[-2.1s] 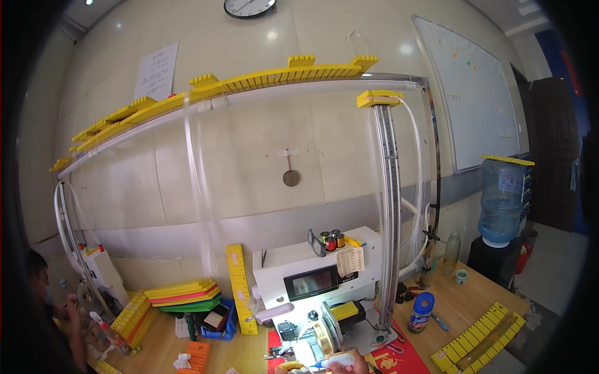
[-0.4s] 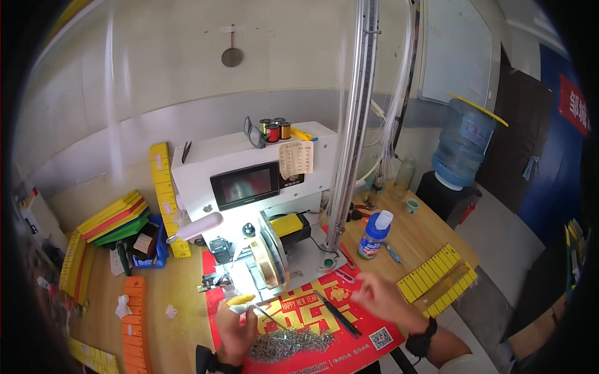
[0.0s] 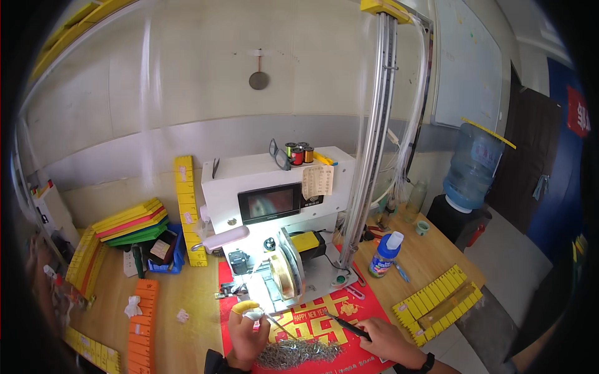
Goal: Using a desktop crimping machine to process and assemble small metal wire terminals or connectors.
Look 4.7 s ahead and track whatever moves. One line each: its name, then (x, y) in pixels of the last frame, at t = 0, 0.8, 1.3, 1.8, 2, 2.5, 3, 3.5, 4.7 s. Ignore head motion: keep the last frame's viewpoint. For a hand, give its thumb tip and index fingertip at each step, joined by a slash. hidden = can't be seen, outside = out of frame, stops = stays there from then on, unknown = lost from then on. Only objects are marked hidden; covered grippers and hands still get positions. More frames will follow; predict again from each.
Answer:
black thread snips: (350, 327) (329, 329) (310, 328) (293, 331) (291, 328) (291, 325) (318, 333) (349, 330) (349, 330)
left hand: (264, 318)/(262, 314) (272, 316)/(267, 314) (268, 319)/(265, 316) (269, 319)/(265, 317) (268, 319)/(265, 317) (267, 319)/(263, 318) (265, 318)/(262, 318) (257, 299)/(257, 295) (326, 297)/(330, 266)
right hand: (361, 338)/(361, 326) (320, 337)/(329, 328) (303, 337)/(311, 325) (286, 340)/(288, 329) (283, 337)/(285, 325) (286, 331)/(288, 321) (313, 339)/(313, 330) (350, 311)/(342, 301) (398, 233)/(391, 237)

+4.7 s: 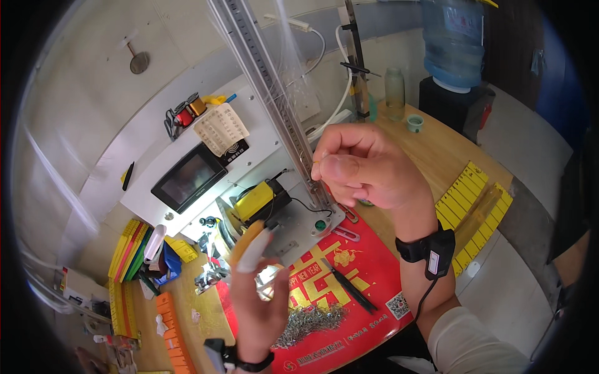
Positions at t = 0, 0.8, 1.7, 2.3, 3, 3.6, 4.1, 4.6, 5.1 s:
left hand: (283, 269)/(265, 235) (378, 349)/(410, 330) (253, 352)/(245, 339) (206, 322)/(195, 291) (227, 276)/(226, 267) (237, 268)/(242, 270) (200, 325)/(197, 318) (183, 315)/(164, 303) (179, 326)/(158, 314)
right hand: (328, 166)/(322, 173) (534, 139)/(526, 144) outside (328, 130)/(327, 128) (314, 200)/(311, 201) (268, 253)/(246, 234) (331, 266)/(322, 254) (332, 264)/(324, 256) (336, 263)/(328, 256)

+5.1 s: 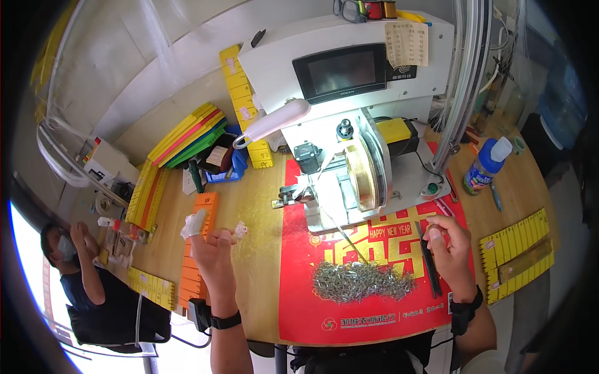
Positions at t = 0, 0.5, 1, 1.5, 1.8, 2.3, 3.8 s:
white tissue sheet: hidden hidden hidden hidden hidden (267, 322) (379, 307)
right hand: (433, 232)/(429, 221) (439, 225)/(435, 214) (407, 262)/(402, 249) (347, 331)/(337, 324) outside/(284, 369) (280, 342)/(277, 333) (390, 319)/(389, 292)

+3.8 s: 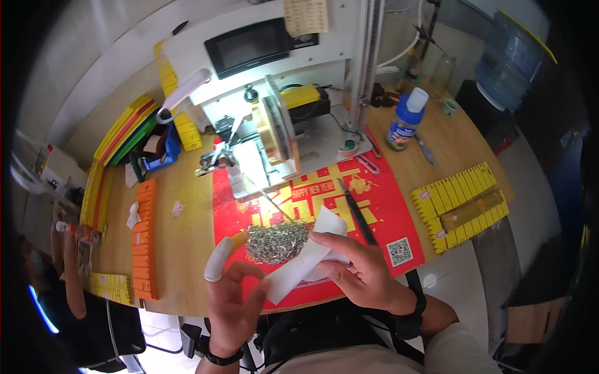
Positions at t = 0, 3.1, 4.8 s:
white tissue sheet: (307, 255) (334, 222) hidden
left hand: (268, 289)/(224, 237) (156, 246)/(150, 232) (146, 254)/(141, 237)
right hand: (322, 268)/(312, 237) (390, 243)/(361, 208) outside

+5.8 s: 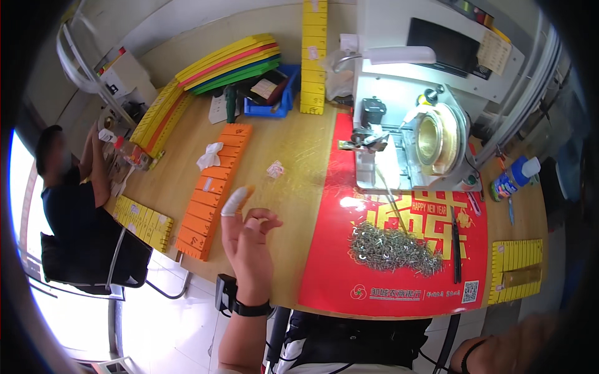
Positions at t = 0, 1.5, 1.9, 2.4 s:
white tissue sheet: hidden (254, 92) (254, 84) (331, 56)
left hand: (252, 220)/(240, 190) (278, 256)/(266, 231) (276, 259)/(265, 233) outside

